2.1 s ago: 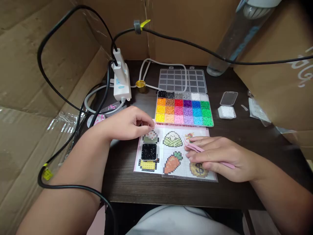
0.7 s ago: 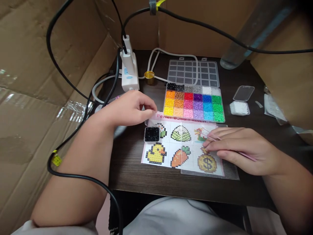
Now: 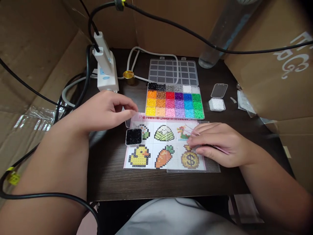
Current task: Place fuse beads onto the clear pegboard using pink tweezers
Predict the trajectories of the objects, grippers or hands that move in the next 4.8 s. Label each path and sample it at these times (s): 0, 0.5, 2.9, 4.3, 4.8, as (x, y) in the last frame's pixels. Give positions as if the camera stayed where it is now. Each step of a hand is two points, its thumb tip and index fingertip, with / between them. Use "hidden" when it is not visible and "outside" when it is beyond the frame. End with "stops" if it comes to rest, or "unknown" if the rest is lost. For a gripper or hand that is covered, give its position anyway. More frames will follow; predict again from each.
pink tweezers: (208, 143) (208, 143) (208, 141) (222, 110) (239, 93)
left hand: (134, 113)/(137, 114) (108, 76)/(102, 105) unknown
right hand: (197, 151)/(191, 150) (197, 151)/(189, 148) (196, 145)/(187, 146) (208, 115)/(203, 107) (216, 112)/(215, 97)

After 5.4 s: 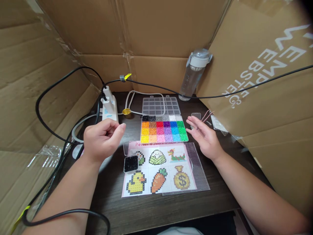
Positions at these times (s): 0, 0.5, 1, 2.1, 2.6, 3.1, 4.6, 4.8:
pink tweezers: (203, 120) (203, 120) (201, 121) (216, 122) (205, 124) (184, 148) (200, 123) (201, 124)
right hand: (192, 131)/(191, 116) (191, 131)/(189, 117) (189, 130)/(187, 119) (200, 125)/(206, 114) (228, 125)/(204, 114) (201, 153)/(192, 161) (212, 121)/(199, 119) (212, 123)/(200, 118)

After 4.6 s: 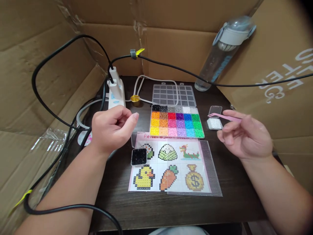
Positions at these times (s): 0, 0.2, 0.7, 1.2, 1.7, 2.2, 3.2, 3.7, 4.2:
pink tweezers: (227, 117) (229, 118) (221, 124) (228, 121) (233, 121) (229, 122) (200, 170) (202, 174) hidden
clear square pegboard: (193, 166) (193, 166) (193, 166) (193, 166) (193, 166) (193, 166) (188, 163) (194, 165) (196, 156)
left hand: (135, 117)/(130, 124) (135, 116)/(130, 124) (136, 117)/(130, 125) (135, 117)/(129, 125) (135, 116)/(129, 124) (135, 116)/(129, 124) (141, 120)/(137, 125) (141, 120)/(136, 127) (200, 214)/(189, 192)
right hand: (248, 116)/(227, 113) (247, 118)/(229, 111) (239, 120)/(224, 120) (229, 121)/(222, 118) (236, 121)/(231, 117) (233, 122)/(227, 118) (197, 177)/(182, 180) (200, 181)/(186, 183) (193, 209)/(181, 184)

